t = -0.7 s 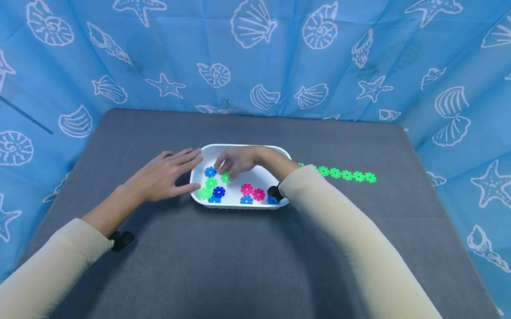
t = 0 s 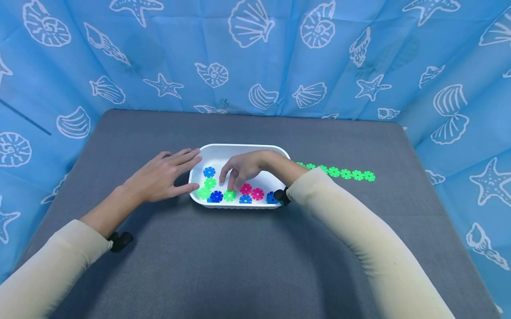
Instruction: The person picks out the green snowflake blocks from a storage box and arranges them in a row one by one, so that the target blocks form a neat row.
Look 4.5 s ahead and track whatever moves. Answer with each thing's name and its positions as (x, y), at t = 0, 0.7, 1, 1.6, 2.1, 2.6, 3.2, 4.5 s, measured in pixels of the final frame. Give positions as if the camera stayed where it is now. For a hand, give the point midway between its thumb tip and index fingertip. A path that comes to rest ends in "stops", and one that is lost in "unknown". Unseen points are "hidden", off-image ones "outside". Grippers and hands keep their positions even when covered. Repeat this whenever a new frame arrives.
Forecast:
green snowflake block: (230, 195) (230, 201) (230, 201) (229, 201) (229, 202) (244, 196) (300, 172) (383, 176)
right hand: (233, 188) (229, 194) (227, 197) (226, 199) (228, 198) (242, 187) (301, 166) (389, 173)

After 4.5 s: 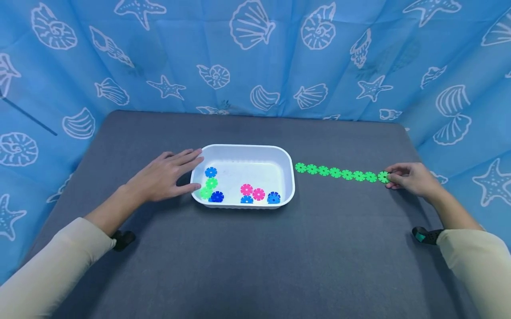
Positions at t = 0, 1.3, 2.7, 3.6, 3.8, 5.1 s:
right hand: (391, 174) (346, 140) (223, 178) (212, 194) stops

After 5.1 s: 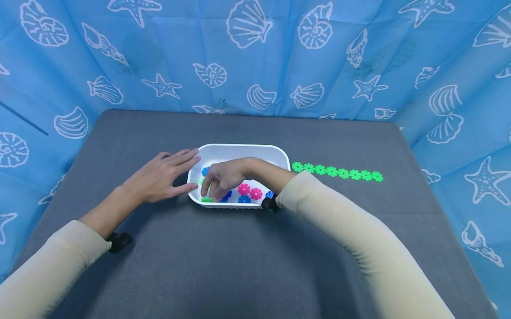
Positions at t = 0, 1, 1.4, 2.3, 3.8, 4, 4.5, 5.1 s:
green snowflake block: (208, 198) (228, 196) (247, 192) (329, 160) (391, 179) stops
right hand: (211, 197) (231, 192) (251, 186) (334, 156) (401, 177) (400, 177) (394, 158) (327, 129)

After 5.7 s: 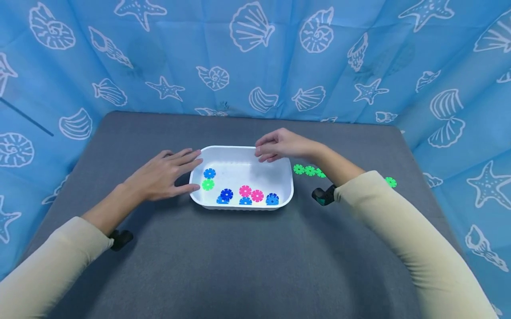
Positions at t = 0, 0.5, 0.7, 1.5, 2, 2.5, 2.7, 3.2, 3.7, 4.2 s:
green snowflake block: (208, 184) (208, 184) (208, 184) (208, 184) (202, 187) (199, 192) (197, 193) (198, 195) (201, 182) (195, 193)
right hand: (261, 150) (233, 169) (227, 174) (215, 177) (209, 181) (205, 188) (205, 189) (203, 190) (204, 195) (204, 200)

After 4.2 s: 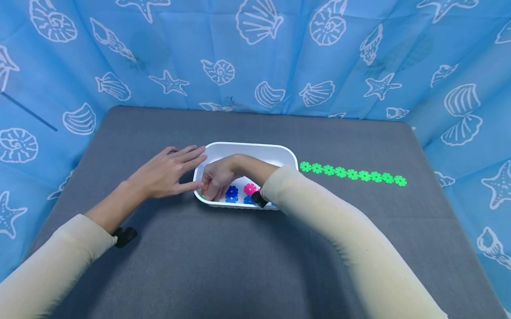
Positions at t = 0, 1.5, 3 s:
green snowflake block: (200, 191) (273, 171) (405, 169)
right hand: (209, 198) (276, 168) (412, 165)

